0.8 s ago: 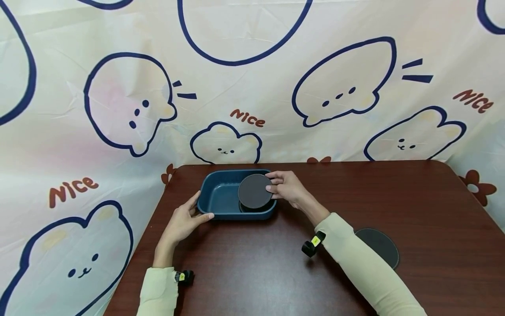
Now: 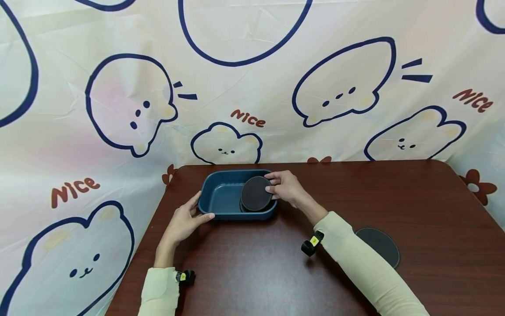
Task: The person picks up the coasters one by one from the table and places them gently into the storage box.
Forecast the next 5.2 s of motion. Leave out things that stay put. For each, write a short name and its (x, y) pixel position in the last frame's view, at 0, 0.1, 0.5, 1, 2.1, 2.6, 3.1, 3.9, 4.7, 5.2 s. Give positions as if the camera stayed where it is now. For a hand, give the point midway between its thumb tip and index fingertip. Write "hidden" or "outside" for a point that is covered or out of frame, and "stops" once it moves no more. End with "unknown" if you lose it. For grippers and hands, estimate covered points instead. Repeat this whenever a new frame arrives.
round black coaster: (379, 247) (379, 247) (379, 247) (379, 247) (379, 247) (379, 247) (378, 249) (381, 240) (380, 218) (377, 209)
right hand: (260, 183) (260, 183) (262, 179) (299, 180) (371, 217) (373, 236) (371, 240) (380, 229) (383, 211) (381, 204)

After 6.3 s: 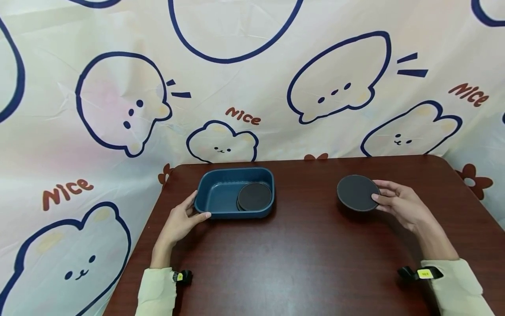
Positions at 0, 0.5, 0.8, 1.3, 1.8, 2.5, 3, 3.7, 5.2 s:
round black coaster: (358, 193) (349, 188) (342, 186) (331, 183) (319, 182) (303, 178) (293, 178) (277, 181) (256, 188)
right hand: (364, 188) (355, 184) (349, 181) (339, 178) (327, 176) (311, 174) (300, 174) (285, 175) (262, 178)

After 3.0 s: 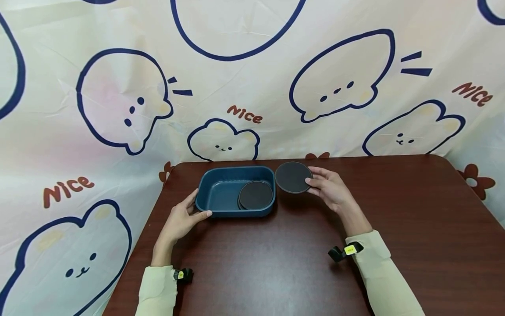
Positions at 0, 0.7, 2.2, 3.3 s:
round black coaster: (294, 177) (279, 180) (258, 187) (255, 190)
right hand: (302, 173) (287, 174) (263, 177) (257, 179)

